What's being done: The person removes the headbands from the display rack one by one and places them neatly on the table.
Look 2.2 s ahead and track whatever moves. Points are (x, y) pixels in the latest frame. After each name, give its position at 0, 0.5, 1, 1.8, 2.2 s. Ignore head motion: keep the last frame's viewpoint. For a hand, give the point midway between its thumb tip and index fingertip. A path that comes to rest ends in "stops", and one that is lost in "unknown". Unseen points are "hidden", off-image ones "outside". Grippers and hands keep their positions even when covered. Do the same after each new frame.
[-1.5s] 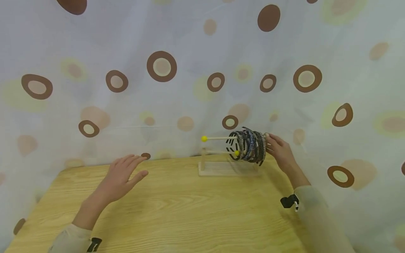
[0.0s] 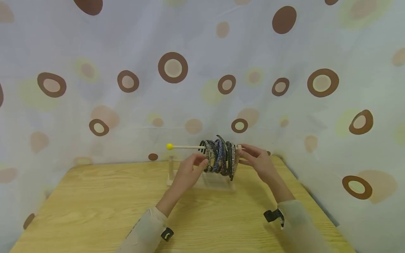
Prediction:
black toothed headband with silver rhinestones: (208, 155) (201, 153) (191, 150) (174, 147) (164, 144)
left hand: (212, 158) (207, 162) (203, 157) (177, 142) (162, 139)

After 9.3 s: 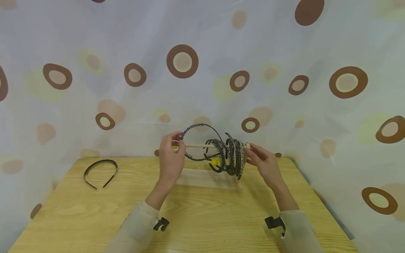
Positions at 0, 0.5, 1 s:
black toothed headband with blue rhinestones: (201, 142) (177, 137) (151, 149)
left hand: (188, 137) (165, 134) (140, 139)

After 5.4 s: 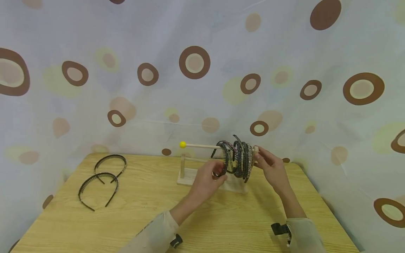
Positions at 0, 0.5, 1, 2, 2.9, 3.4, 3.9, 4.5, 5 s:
black toothed headband with dark beads: (222, 158) (219, 151) (216, 143) (168, 131) (142, 151) (138, 159) (140, 166) stops
left hand: (230, 169) (227, 157) (221, 144) (163, 126) (139, 139) (137, 147) (139, 148) (145, 144) (171, 148)

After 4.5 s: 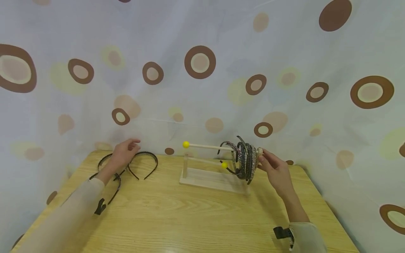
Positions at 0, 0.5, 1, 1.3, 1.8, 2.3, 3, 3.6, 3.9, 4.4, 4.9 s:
black toothed headband with pink rhinestones: (230, 157) (230, 157) (230, 157) (230, 157) (232, 160) (229, 162) (222, 154) (211, 147) (203, 143) (188, 138) (168, 136)
left hand: (148, 143) (175, 148) (224, 167) (240, 168) (242, 172) (234, 170) (219, 163) (209, 150) (201, 145) (185, 142) (158, 138)

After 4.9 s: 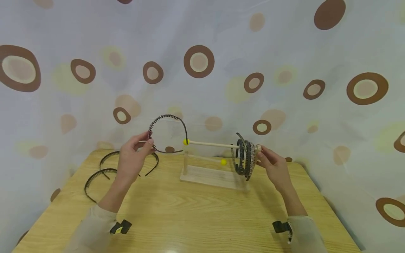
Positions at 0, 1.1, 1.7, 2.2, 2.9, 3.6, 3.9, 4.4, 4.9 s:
black toothed headband with pink rhinestones: (168, 134) (142, 180) (139, 183) stops
left hand: (158, 136) (139, 165) (135, 170) (140, 164) (200, 166) (241, 161) (246, 164) (247, 163) (245, 154)

